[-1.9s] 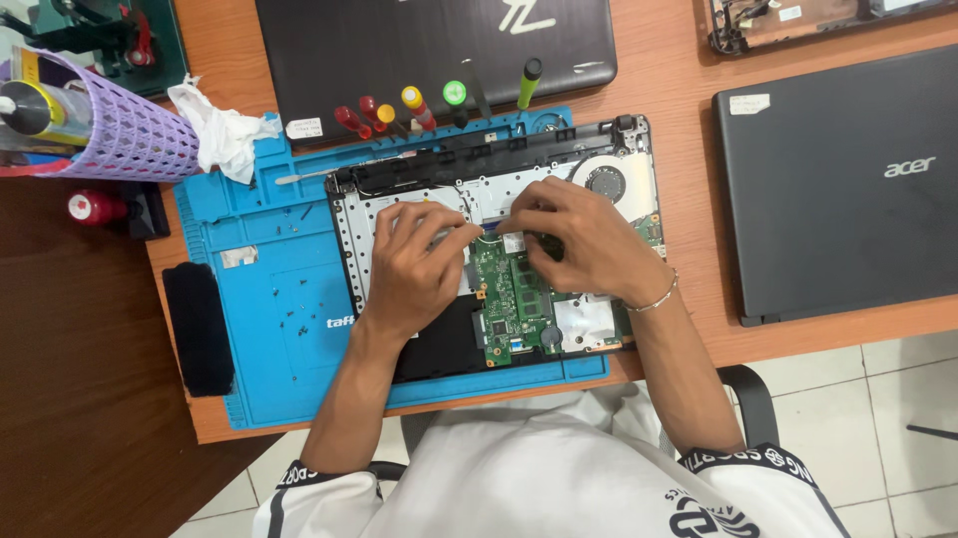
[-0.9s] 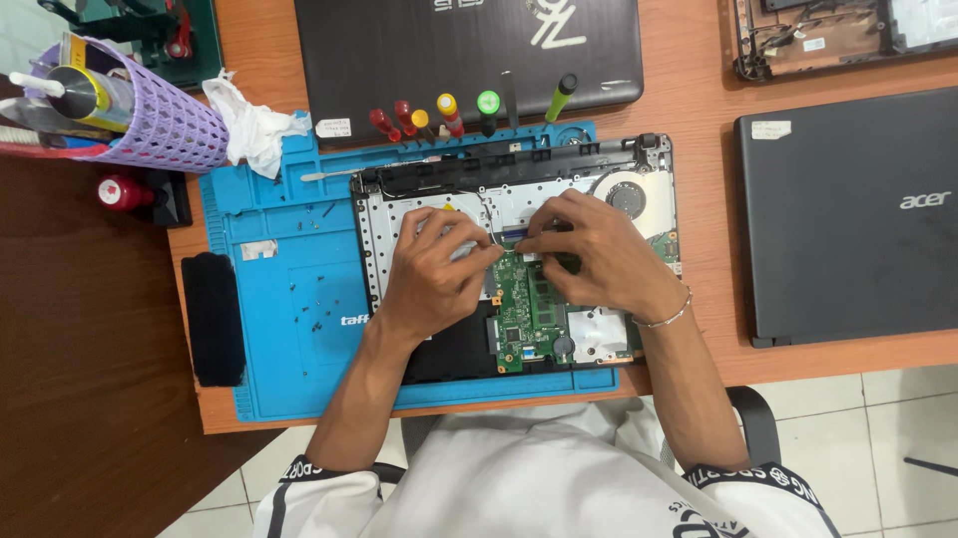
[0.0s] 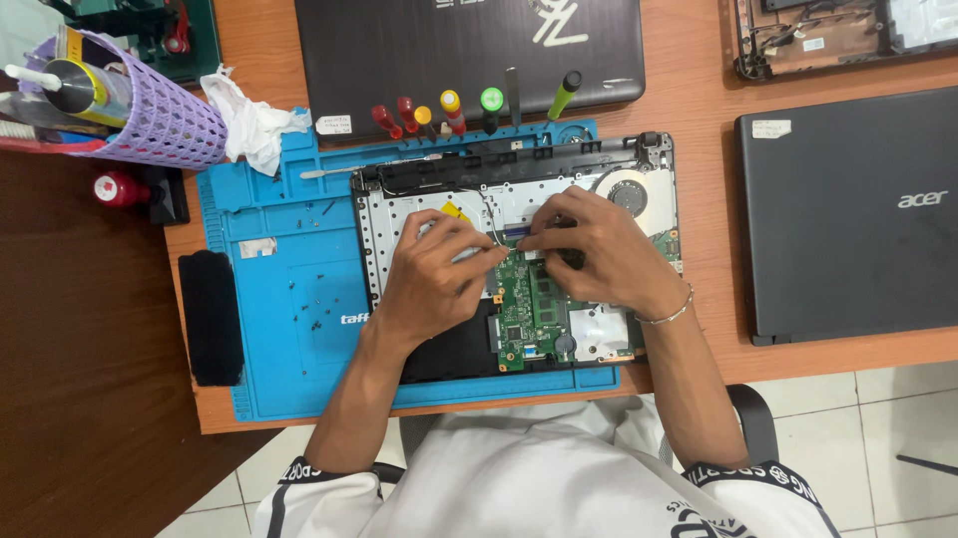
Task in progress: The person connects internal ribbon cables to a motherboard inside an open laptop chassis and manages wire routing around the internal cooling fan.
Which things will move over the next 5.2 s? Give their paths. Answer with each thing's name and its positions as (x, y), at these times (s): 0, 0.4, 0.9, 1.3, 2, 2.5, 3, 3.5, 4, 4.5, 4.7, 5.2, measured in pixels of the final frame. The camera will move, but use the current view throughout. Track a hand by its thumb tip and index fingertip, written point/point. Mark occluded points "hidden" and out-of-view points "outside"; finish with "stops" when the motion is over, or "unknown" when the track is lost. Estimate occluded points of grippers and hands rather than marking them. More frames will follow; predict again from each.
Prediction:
left hand: (481, 264)/(502, 255) (483, 267)/(501, 258) (481, 264)/(500, 253) (479, 264)/(501, 253) (477, 255)/(495, 247) (474, 253)/(489, 245) (468, 251)/(486, 243) (451, 240)/(464, 228) (472, 284)/(483, 262) (502, 275)/(512, 254) stops
right hand: (552, 258)/(526, 249) (550, 262)/(524, 253) (552, 257)/(524, 250) (552, 258)/(527, 252) (551, 258)/(527, 251) (554, 261)/(528, 252) (553, 263)/(525, 252) (553, 277)/(519, 257) (556, 285)/(526, 258) (563, 283)/(533, 261) stops

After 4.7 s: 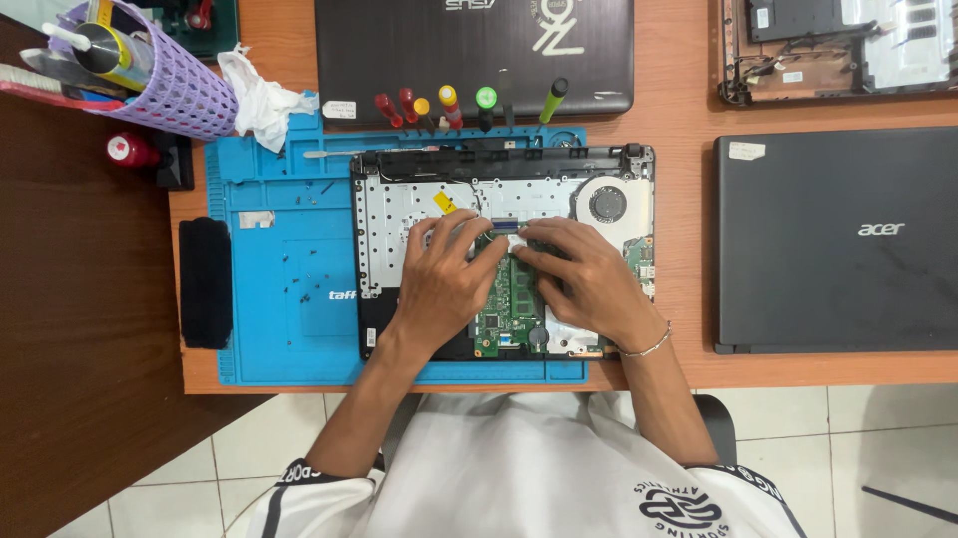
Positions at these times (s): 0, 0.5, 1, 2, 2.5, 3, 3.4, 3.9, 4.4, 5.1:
left hand: (488, 263)/(500, 243) (490, 263)/(503, 239) (514, 255)/(507, 243) (519, 269)/(516, 237) (572, 271)/(570, 252) (563, 263)/(564, 256) (559, 266)/(560, 255) (555, 268)/(560, 252) (427, 261)/(405, 215) (402, 270)/(381, 235)
right hand: (545, 278)/(520, 254) (547, 276)/(520, 252) (553, 275)/(532, 251) (583, 270)/(582, 251) (590, 276)/(590, 253) (588, 279)/(583, 258) (592, 282)/(580, 257) (596, 284)/(580, 257) (627, 260)/(650, 207) (621, 258)/(659, 197)

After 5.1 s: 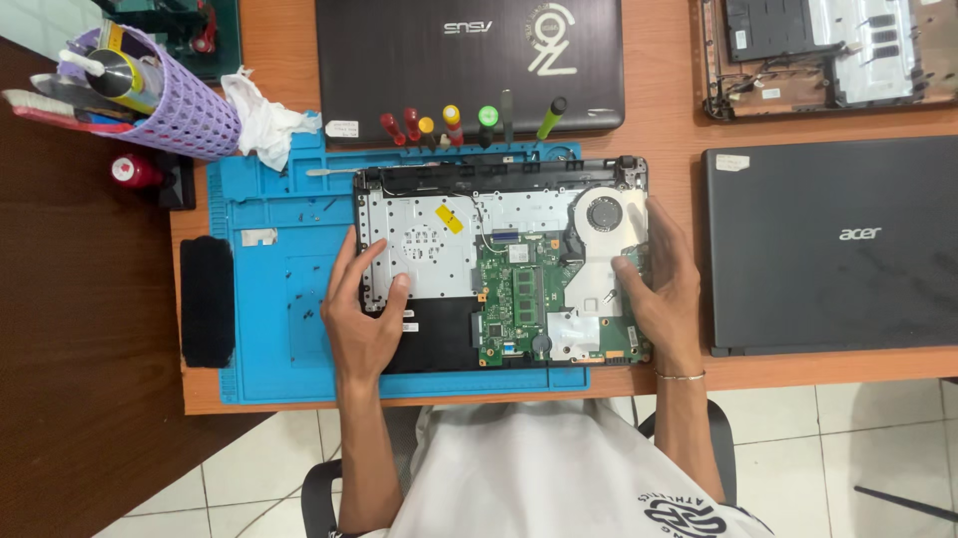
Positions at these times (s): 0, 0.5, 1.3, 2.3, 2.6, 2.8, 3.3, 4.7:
black power jack cable: (750, 76) (750, 76) (750, 76) (846, 44) (845, 41) (846, 40) (727, 137) (433, 253)
left hand: (402, 279)/(382, 245) (403, 266)/(389, 234) (605, 228)/(586, 234) (817, 75)/(810, 57) (819, 72)/(815, 58) (822, 76)/(826, 56) (701, 174)/(697, 163) (414, 306)/(407, 296)
right hand: (614, 263)/(648, 203) (621, 260)/(647, 205) (766, 215)/(754, 223) (921, 43)/(934, 20) (910, 48)/(926, 31) (913, 52)/(937, 34) (817, 145)/(831, 120) (443, 235)/(430, 218)

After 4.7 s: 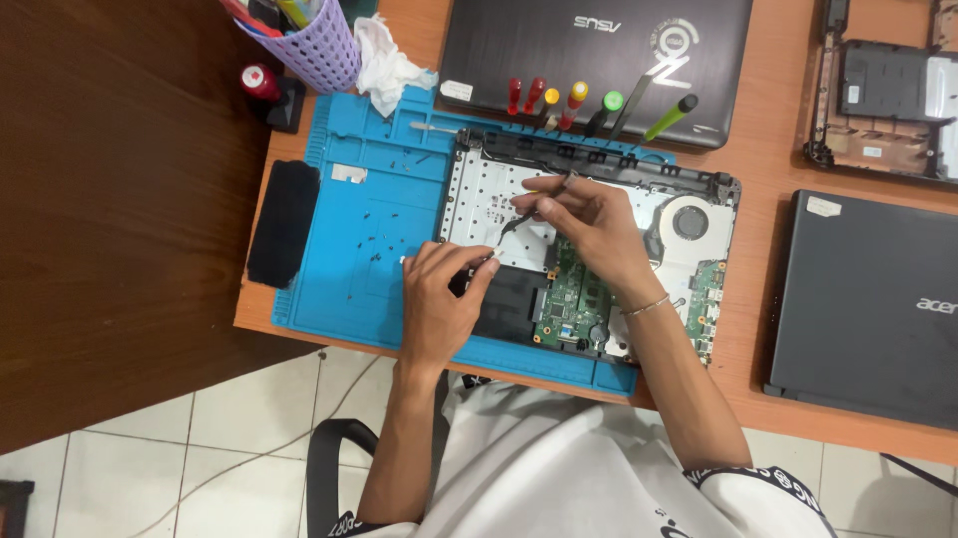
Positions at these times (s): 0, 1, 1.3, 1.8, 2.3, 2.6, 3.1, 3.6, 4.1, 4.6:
black power jack cable: (518, 221) (522, 258) (481, 261) (496, 260) (530, 253) (573, 263) (627, 255) (618, 272) stops
left hand: (495, 266)/(489, 255) (410, 242)/(415, 226) (474, 260)/(465, 241) (482, 256)/(481, 240) (507, 232)/(504, 215) (558, 216)/(563, 201) (635, 211)/(637, 200) (683, 197)/(683, 185) (696, 188)/(698, 183) (696, 187)/(697, 182)
right hand: (541, 202)/(529, 184) (518, 246)/(509, 247) (491, 275)/(491, 272) (511, 278)/(511, 260) (558, 289)/(556, 262) (609, 299)/(608, 268) (756, 198)/(764, 158) (746, 207)/(741, 166) stops

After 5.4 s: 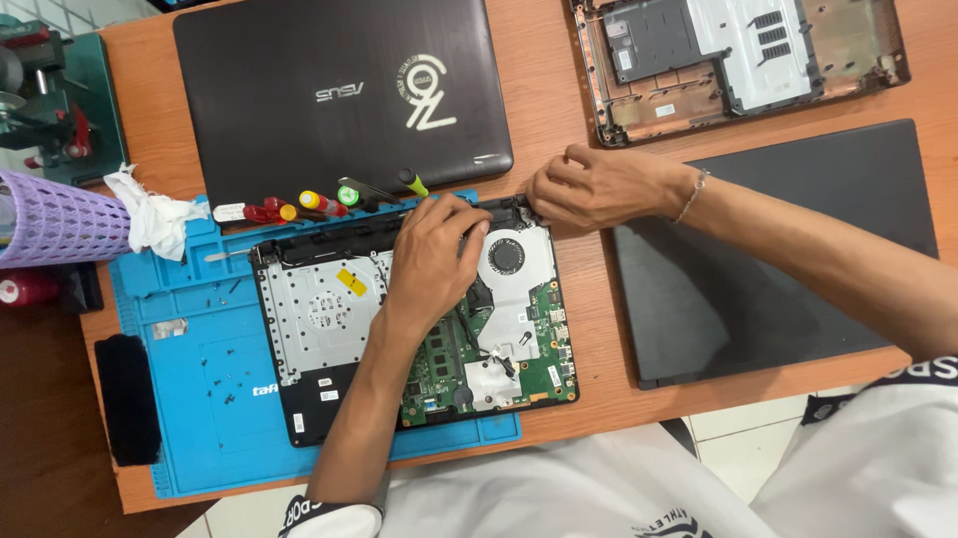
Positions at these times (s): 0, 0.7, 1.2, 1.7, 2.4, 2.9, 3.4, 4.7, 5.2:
left hand: (484, 226)/(485, 219) (481, 225)/(482, 218) (527, 229)/(521, 190) (530, 218)/(517, 195) (517, 213)/(515, 201) (530, 215)/(519, 195) (436, 260)/(444, 244) (429, 426)/(403, 328) (436, 286)/(430, 264)
right hand: (553, 207)/(540, 182) (542, 207)/(540, 185) (566, 195)/(542, 157) (567, 235)/(579, 208) (528, 272)/(555, 225) (527, 273)/(551, 225) (527, 265)/(553, 228) (518, 365)/(551, 263) (533, 357)/(553, 266)

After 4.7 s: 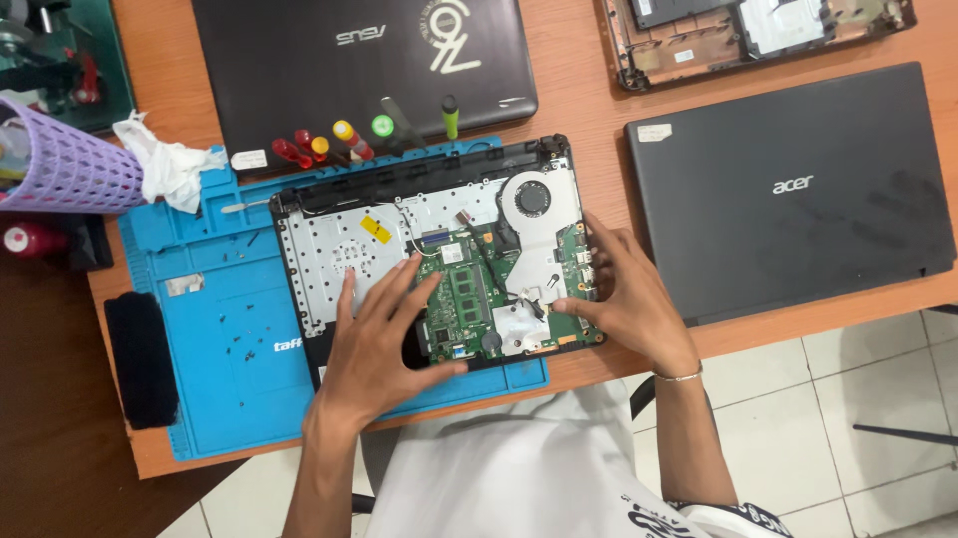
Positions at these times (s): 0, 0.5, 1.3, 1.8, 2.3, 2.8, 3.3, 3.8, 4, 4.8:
black power jack cable: (489, 263) (492, 267) (535, 225) (537, 193) (549, 182) (555, 171) (551, 173) stops
left hand: (463, 377)/(435, 278) (468, 235)/(462, 211) (544, 179)/(562, 154) (553, 171)/(547, 158) (540, 193)/(542, 180) (538, 175)/(538, 166) (532, 178)/(536, 173) (513, 182)/(535, 164) stops
right hand: (551, 314)/(583, 211) (568, 305)/(587, 212) (582, 180)/(571, 155) (575, 187)/(571, 169) (584, 183)/(581, 168) (583, 167)/(579, 151) (583, 172)/(579, 153) (581, 171)/(577, 155) (584, 172)/(578, 159) (588, 186)/(567, 164)

